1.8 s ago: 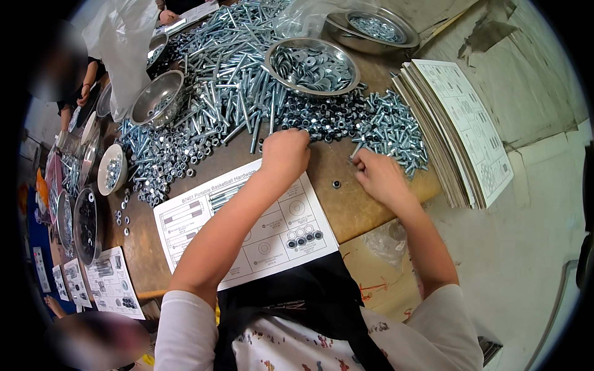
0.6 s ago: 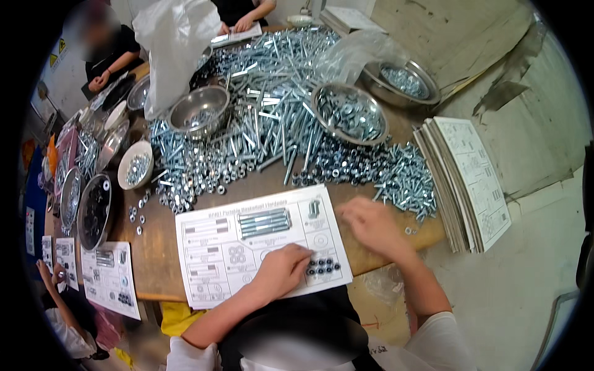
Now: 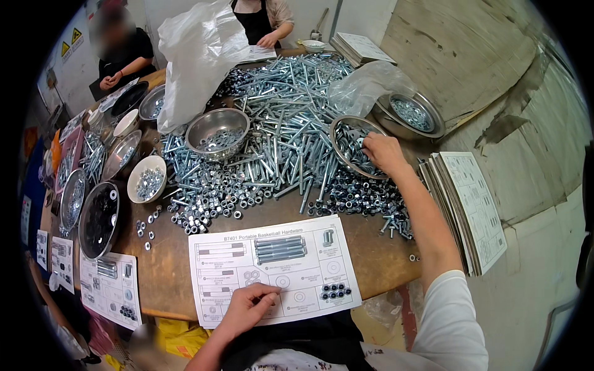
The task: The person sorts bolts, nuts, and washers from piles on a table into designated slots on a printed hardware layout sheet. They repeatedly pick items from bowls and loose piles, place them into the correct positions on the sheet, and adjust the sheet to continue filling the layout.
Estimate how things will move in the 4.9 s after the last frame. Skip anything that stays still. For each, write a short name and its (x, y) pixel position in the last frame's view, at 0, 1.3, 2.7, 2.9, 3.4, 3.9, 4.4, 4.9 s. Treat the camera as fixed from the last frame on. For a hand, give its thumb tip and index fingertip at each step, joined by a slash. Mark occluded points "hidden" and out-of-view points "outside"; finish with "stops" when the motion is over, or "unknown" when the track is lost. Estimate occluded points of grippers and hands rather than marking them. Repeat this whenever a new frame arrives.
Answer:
large silver washers: (364, 142) (315, 266) (335, 266) stops
pair of silver lock nuts: hidden hidden hidden hidden (236, 202) (235, 212) (237, 213) (221, 266)
pair of silver lock nuts: hidden hidden hidden hidden (253, 201) (257, 196) (255, 213) (256, 274)
left hand: (274, 296)/(279, 291) (303, 256)/(320, 263) (264, 265)/(273, 261) (227, 220)/(230, 211) (242, 210)/(239, 207) (239, 216)/(238, 209) (240, 217)/(239, 210) (230, 270)/(228, 259)
right hand: (366, 150)/(367, 147) (320, 276)/(314, 259) (358, 157)/(360, 146) (258, 210)/(254, 204) (252, 209)/(258, 203) (254, 202)/(260, 198) (256, 216)/(257, 208) (261, 280)/(258, 270)

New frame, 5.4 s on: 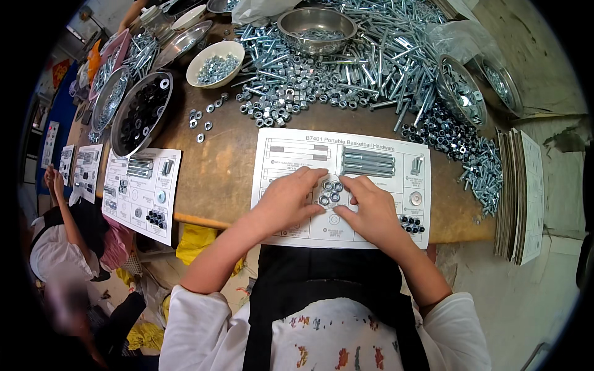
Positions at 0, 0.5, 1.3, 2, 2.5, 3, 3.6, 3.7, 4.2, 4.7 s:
pair of thick medium bolts: hidden hidden (249, 84) (242, 104) (272, 189) (284, 201) stops
left hand: (321, 208)/(326, 180) (324, 204)/(328, 180) (247, 99)/(245, 94) (250, 118)/(242, 119) (274, 196)/(272, 188) (274, 208)/(277, 194) (272, 198)/(275, 184) (247, 156)/(249, 147) (217, 73)/(218, 71) (254, 156)/(253, 147)
right hand: (342, 206)/(341, 185) (338, 204)/(338, 185) (360, 205)/(360, 195) (348, 203)/(346, 196) (302, 209)/(303, 204) (305, 214)/(308, 204) (307, 213)/(307, 194) (310, 218)/(310, 199) (315, 229)/(314, 221) (333, 215)/(332, 210)

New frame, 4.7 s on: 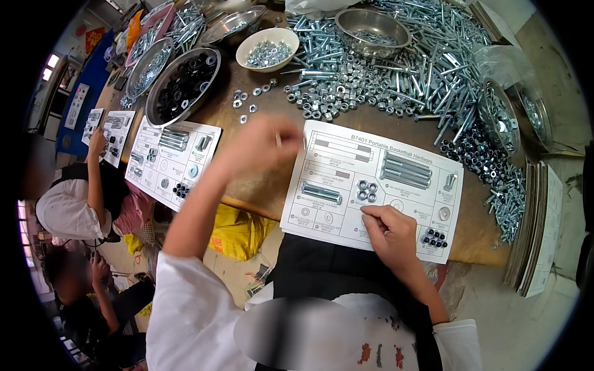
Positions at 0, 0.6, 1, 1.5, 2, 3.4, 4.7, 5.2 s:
small silver flange nut: (299, 139) (304, 212) stops
small stack of silver washers: hidden hidden hidden hidden (374, 57) (413, 177) (425, 218) (422, 223)
left hand: (298, 146)/(298, 137) (304, 218)/(300, 209) (300, 160)/(300, 160) (373, 46)/(375, 34) (362, 69)/(371, 62) (413, 140)/(420, 157) (421, 200)/(427, 219) (399, 246)/(404, 255)
right hand: (367, 216)/(366, 211) (436, 189)/(432, 182) (456, 151)/(452, 143) (422, 186)/(420, 178) (431, 197)/(428, 191) (441, 183)/(447, 166) (423, 223)/(428, 188) (416, 232)/(423, 203)

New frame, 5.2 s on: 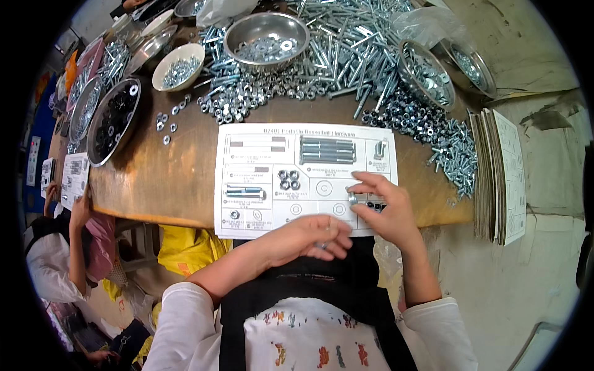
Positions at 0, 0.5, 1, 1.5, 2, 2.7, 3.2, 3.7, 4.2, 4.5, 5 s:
small stack of silver washers: (353, 198) (339, 209) stops
bunch of silver flange nuts: (164, 127) (164, 127) (164, 127) (187, 137) (180, 150) (178, 155) (202, 149) (208, 145) (205, 147) (211, 142) (209, 147)
left hand: (336, 228)/(348, 236) (322, 214)/(339, 223) (242, 51)/(246, 52) (185, 157)/(183, 136) (180, 162)/(174, 154) (183, 166)/(176, 160) (174, 157)/(172, 158) (202, 143)/(204, 136) (183, 142)/(180, 140) (203, 135)/(206, 140) (200, 158)/(196, 149)
right hand: (354, 210)/(352, 178) (343, 220)/(337, 197) (328, 172)/(324, 153) (196, 133)/(190, 128) (195, 146)/(197, 141) (186, 152)/(190, 146) (209, 143)/(214, 143) (212, 146)/(210, 141) (217, 129)/(211, 123) (213, 138)/(208, 130) (216, 140)/(213, 138)

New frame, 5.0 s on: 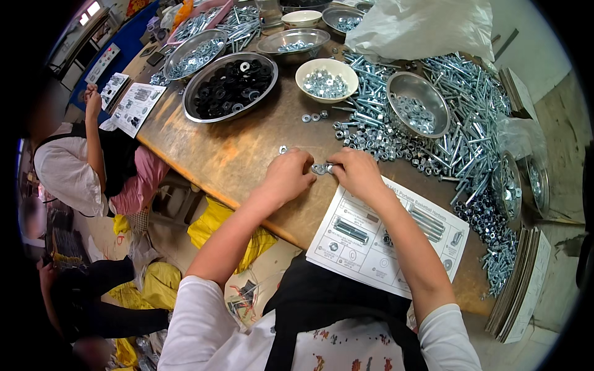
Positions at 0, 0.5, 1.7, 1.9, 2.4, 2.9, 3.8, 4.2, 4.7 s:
bunch of silver flange nuts: (322, 169) (326, 169) (384, 261) (382, 261) (351, 250) (350, 253) (350, 254) (345, 252) (162, 173)
left hand: (311, 176)/(309, 164) (320, 171)/(319, 161) (376, 259)/(380, 250) (371, 261)/(376, 249) (343, 255)/(351, 237) (339, 256)/(344, 245) (340, 259)/(345, 245) (337, 256)/(340, 244) (300, 249)/(301, 243)
right hand: (335, 168)/(332, 164) (330, 174)/(332, 168) (380, 268)/(385, 258) (376, 269)/(382, 260) (351, 259)/(357, 252) (351, 260)/(354, 252) (353, 263)/(357, 254) (349, 259)/(352, 249) (471, 230)/(470, 224)

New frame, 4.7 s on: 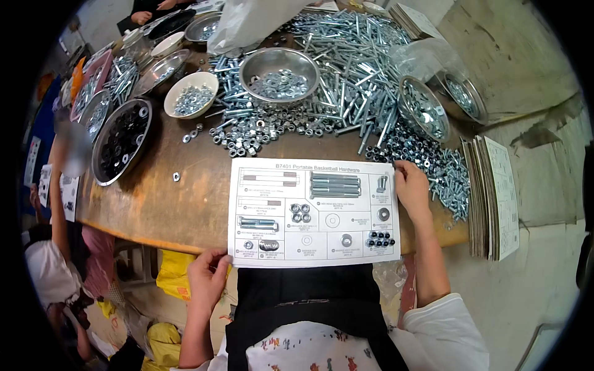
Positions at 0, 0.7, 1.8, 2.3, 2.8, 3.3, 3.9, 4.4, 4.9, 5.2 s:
printed hardware layout sheet: (314, 212) (303, 208) (142, 232) (127, 225) stops
long silver bolt: hidden hidden hidden hidden hidden (325, 109) (316, 155) (337, 180) stops
long silver bolt: hidden hidden hidden hidden hidden (340, 110) (346, 152) (331, 197) stops
long silver bolt: hidden hidden hidden hidden hidden hidden hidden hidden (315, 124) (330, 162)
long silver bolt: hidden hidden hidden hidden hidden hidden hidden (348, 132) (349, 129) (354, 165)
left hand: (229, 259)/(227, 253) (230, 258)/(233, 257) (100, 253)/(101, 248) (82, 245)/(88, 239) (186, 179)/(194, 181) (320, 123)/(320, 118) (319, 164)/(317, 159) (328, 160)/(323, 149) (306, 129)/(309, 123) (312, 162)/(317, 157)
right hand: (398, 171)/(396, 166) (392, 160)/(390, 151) (195, 201)/(194, 186) (168, 207)/(162, 195) (343, 142)/(341, 139) (337, 112)/(338, 115) (357, 166)/(356, 163) (353, 151)/(351, 149) (353, 132)/(356, 129) (368, 154)/(372, 147)

